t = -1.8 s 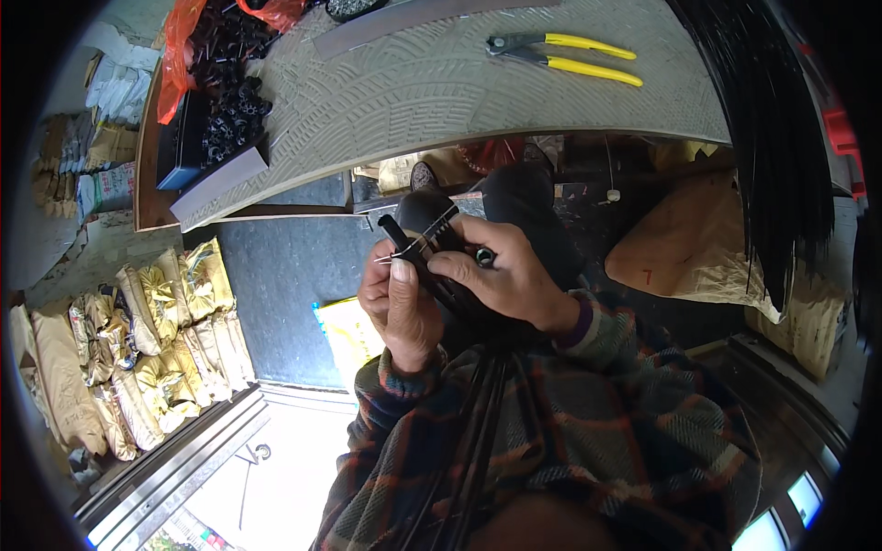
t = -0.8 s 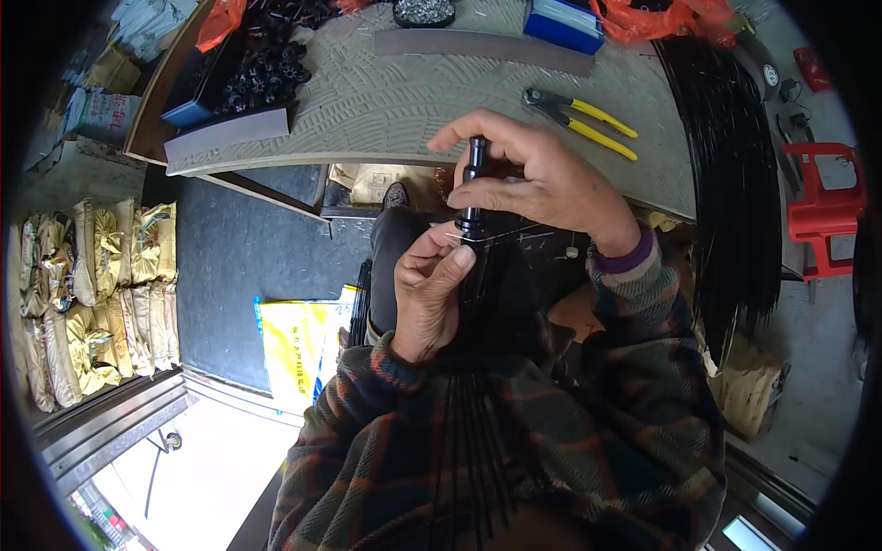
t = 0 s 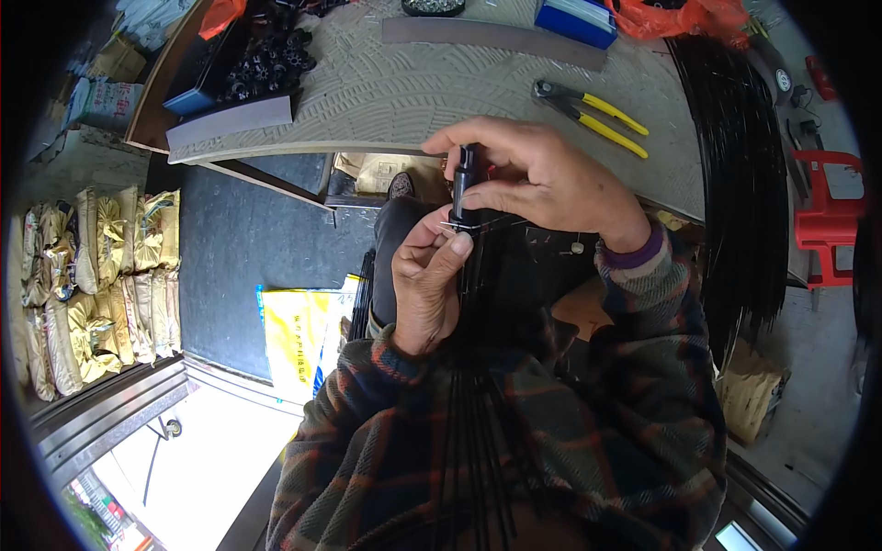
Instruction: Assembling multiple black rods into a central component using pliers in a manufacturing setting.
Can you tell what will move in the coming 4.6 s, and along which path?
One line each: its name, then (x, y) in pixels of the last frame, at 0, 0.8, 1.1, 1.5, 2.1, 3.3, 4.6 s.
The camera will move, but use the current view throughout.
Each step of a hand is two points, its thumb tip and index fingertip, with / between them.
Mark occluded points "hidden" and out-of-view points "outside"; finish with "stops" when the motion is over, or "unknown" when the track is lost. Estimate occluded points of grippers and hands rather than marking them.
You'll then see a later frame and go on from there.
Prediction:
bundle of wired black rods: (471, 310) (462, 313) (461, 316) (461, 325) (468, 287) (315, 256) (313, 265)
black plastic tubular runner: (466, 186) (404, 194) (397, 193) (389, 205) (460, 172) (320, 209) (314, 225)
left hand: (468, 238)/(464, 204) (406, 248)/(423, 215) (405, 248)/(425, 204) (389, 259)/(409, 210) (359, 312)/(401, 222) (341, 243)/(333, 220) (335, 257)/(335, 227)
right hand: (472, 197)/(433, 141) (438, 252)/(450, 215) (433, 258)/(433, 255) (436, 267)/(425, 264) (460, 243)/(454, 231) (373, 255)/(374, 231) (371, 273)/(378, 252)

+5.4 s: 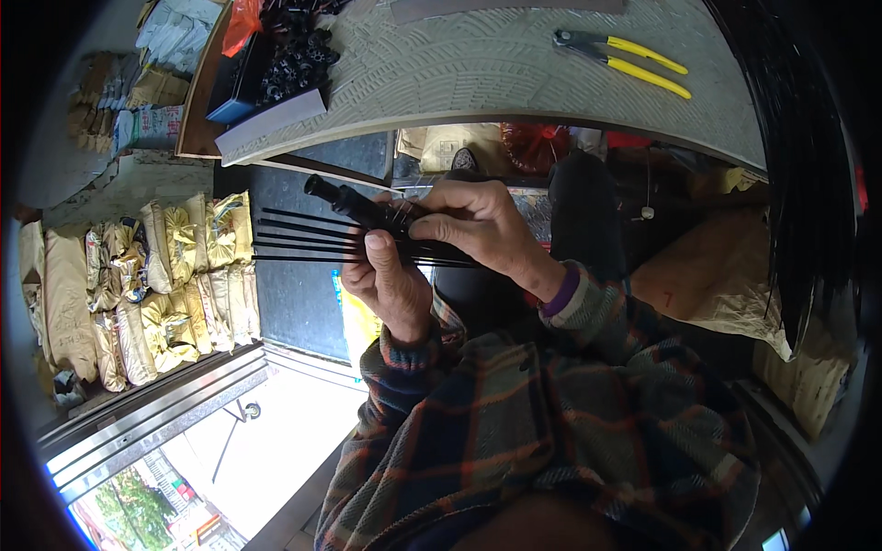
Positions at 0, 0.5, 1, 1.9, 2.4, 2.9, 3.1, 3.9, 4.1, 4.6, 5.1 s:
yellow-handled pliers: (615, 56) (615, 56) (615, 56) (615, 56) (615, 56) (615, 56) (615, 56) (608, 109) (545, 248) stops
bundle of wired black rods: (351, 242) (343, 244) (332, 256) (336, 287) (338, 295) (359, 292) (371, 285) (404, 263) (402, 283) (416, 284) (421, 280)
black plastic tubular runner: (351, 204) (343, 218) (347, 236) (344, 262) (341, 270) (364, 264) (386, 261) (422, 244) (422, 266) (435, 264) (441, 266)
left hand: (367, 237)/(378, 201) (353, 247)/(381, 210) (351, 271)/(383, 216) (359, 289)/(395, 241) (364, 304)/(395, 242) (432, 270)/(416, 242) (449, 246)/(424, 228) (460, 239)/(443, 236) (462, 246)/(441, 241) (477, 257)/(459, 239) (485, 262)/(469, 238)
right hand: (411, 234)/(408, 219) (404, 248)/(409, 229) (408, 257)/(414, 241) (406, 279)/(409, 209) (403, 288)/(385, 205) (414, 285)/(385, 212) (439, 263)/(409, 192) (608, 152)/(597, 136) (586, 254)/(557, 215) (580, 246)/(561, 207) (563, 243)/(558, 229)

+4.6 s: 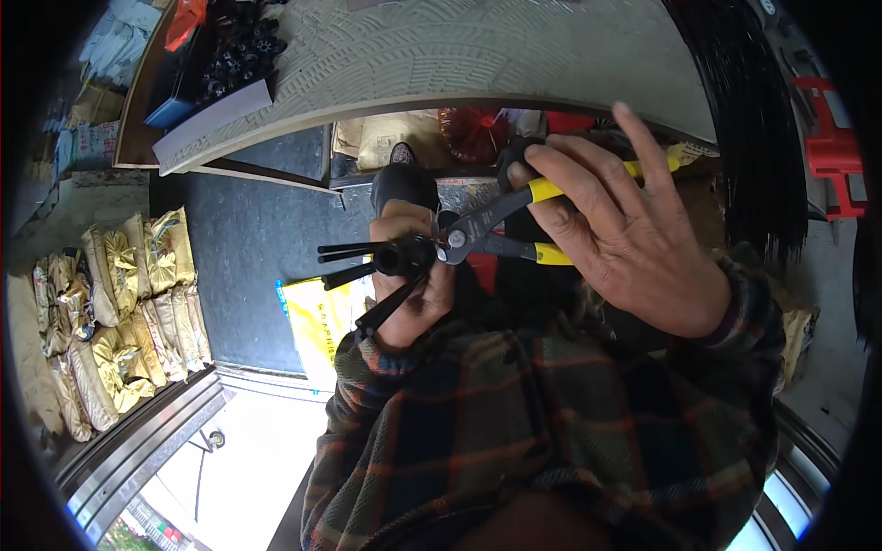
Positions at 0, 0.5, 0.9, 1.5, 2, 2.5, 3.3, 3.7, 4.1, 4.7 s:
yellow-handled pliers: (531, 225) (523, 228) (522, 196) (569, 274) (564, 307) (566, 285) (490, 191) (419, 195) (411, 167) (489, 192)
bundle of wired black rods: (386, 280) (391, 274) (384, 275) (448, 310) (425, 325) (425, 316) (346, 288) (328, 297) (329, 288) (321, 286)
black plastic tubular runner: (404, 256) (411, 257) (402, 254) (477, 289) (463, 299) (461, 283) (368, 261) (343, 268) (348, 262) (339, 255)
left hand: (448, 245)/(428, 226) (456, 249)/(440, 225) (449, 238)/(422, 223) (485, 309)/(480, 237) (490, 354)/(503, 262) (495, 348)/(505, 264) (451, 263)/(389, 179) (417, 254)/(350, 192) (415, 250)/(363, 183) (405, 242)/(363, 172)
right hand: (556, 223)/(537, 185) (531, 224)/(526, 210) (516, 174)/(520, 164) (601, 293)/(585, 259) (598, 322)/(563, 264) (619, 321)/(572, 272) (476, 255)/(465, 210) (409, 258)/(412, 199) (422, 235)/(426, 218) (481, 180)/(447, 149)

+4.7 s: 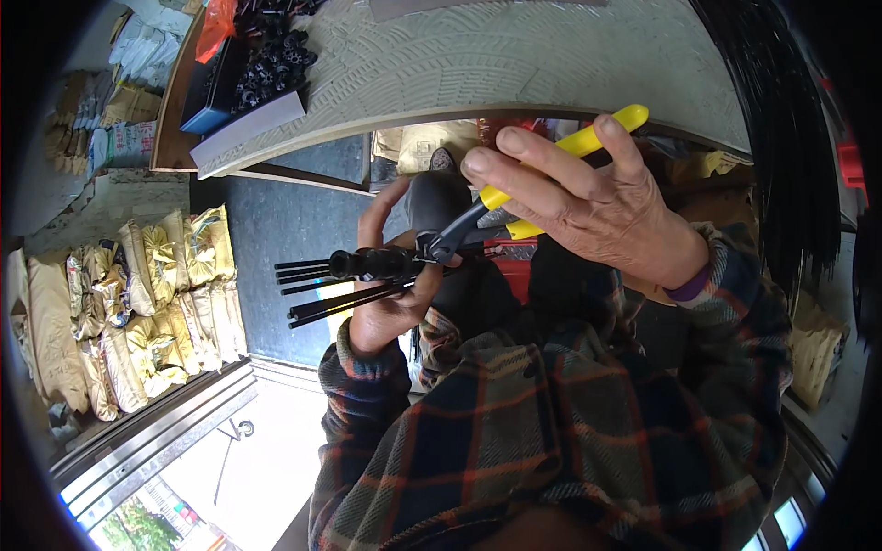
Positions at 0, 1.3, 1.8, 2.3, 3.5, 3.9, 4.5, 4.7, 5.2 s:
yellow-handled pliers: (507, 209) (527, 234) (514, 229) (481, 290) (467, 231) outside outside outside (463, 179)
bundle of wired black rods: (351, 292) (376, 295) (350, 257) (344, 215) (313, 258) (363, 224) (362, 232) (316, 237) (334, 302)
black plastic tubular runner: (369, 263) (407, 260) (393, 230) (397, 190) (338, 225) (387, 200) (382, 201) (341, 208) (370, 255)
left hand: (434, 253)/(393, 183) (473, 296)/(465, 229) (357, 270)/(439, 207) (335, 237)/(446, 210) (325, 255)/(396, 214) (367, 215)/(428, 190) (363, 218)/(420, 194) (319, 224)/(390, 192) (342, 294)/(416, 247)
right hand: (507, 193)/(471, 164) (573, 237)/(546, 208) (550, 237)/(540, 218) (519, 309)/(524, 343) (499, 257)/(469, 217) outside outside (407, 28)/(412, 28) (412, 265)/(419, 241)

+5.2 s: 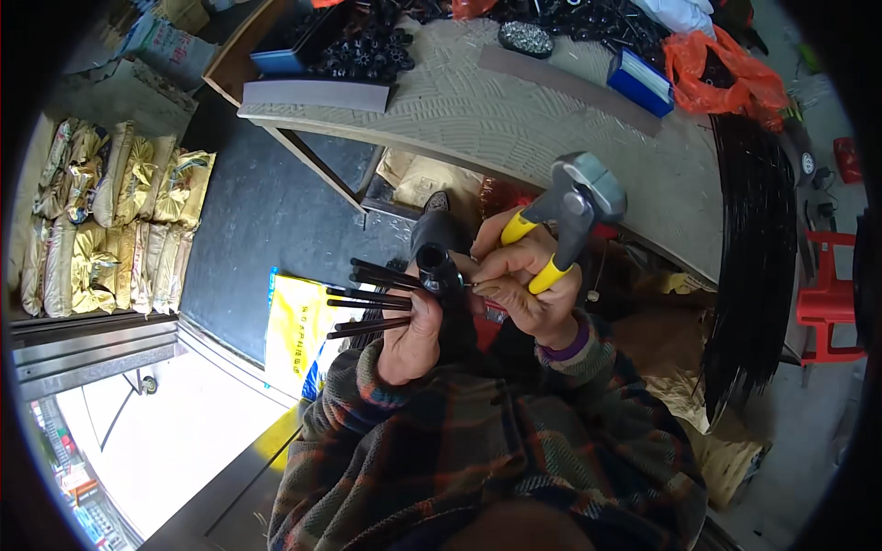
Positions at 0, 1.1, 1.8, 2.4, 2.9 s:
yellow-handled pliers: (544, 241) (536, 275) (536, 278) (536, 252) (530, 272)
bundle of wired black rods: (386, 299) (367, 288) (379, 298) (374, 291) (362, 282)
black plastic tubular runner: (440, 270) (412, 263) (424, 272) (413, 262) (407, 266)
left hand: (419, 296)/(468, 278) (394, 295)/(450, 259) (408, 300)/(461, 261) (410, 291)/(452, 244) (390, 282)/(455, 254)
right hand: (477, 292)/(482, 275) (565, 268)/(559, 255) (573, 269)/(566, 258) (569, 242)/(565, 217) (554, 278)/(543, 261)

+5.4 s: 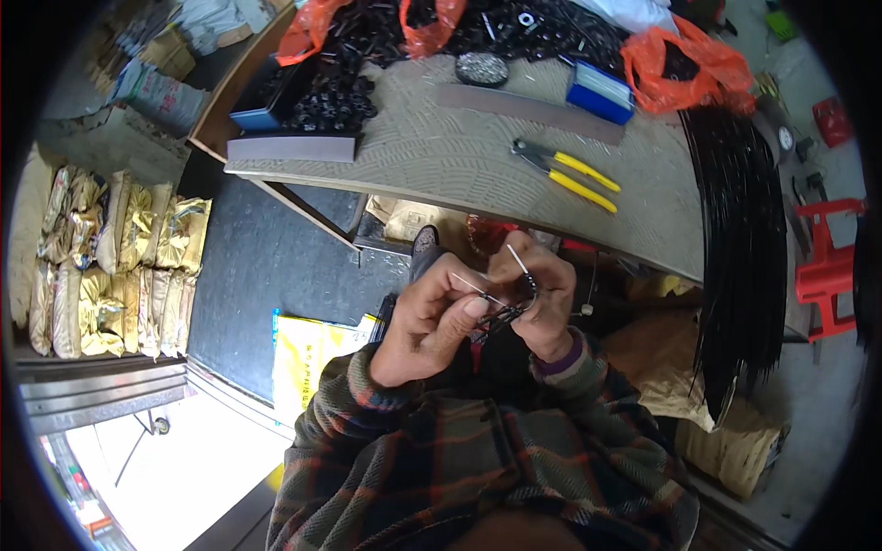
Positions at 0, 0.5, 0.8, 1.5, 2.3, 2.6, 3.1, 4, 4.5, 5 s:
bundle of wired black rods: (503, 317) (421, 279) (418, 282) (542, 260) (536, 265) (528, 276) (502, 319) (455, 343) (435, 318) (430, 302)
black plastic notched cap: hidden hidden (362, 104) (547, 218) (546, 232) (536, 240) (511, 281) (458, 321) (440, 305) (428, 288)
left hand: (481, 305)/(484, 297) (430, 280)/(426, 255) (431, 283)/(430, 262) (553, 263)/(547, 233) (541, 262)/(536, 227) (538, 260)/(533, 226) (507, 295)/(508, 266) (449, 332)/(459, 305) (431, 321)/(430, 293) (426, 302)/(415, 266)
right hand: (524, 325)/(495, 283) (377, 119)/(375, 105) (369, 111)/(365, 94) (562, 224)/(567, 213) (565, 243)/(572, 230) (551, 250)/(560, 227) (520, 304)/(523, 286) (471, 348)/(479, 308) (449, 322)/(467, 290) (435, 301)/(446, 268)

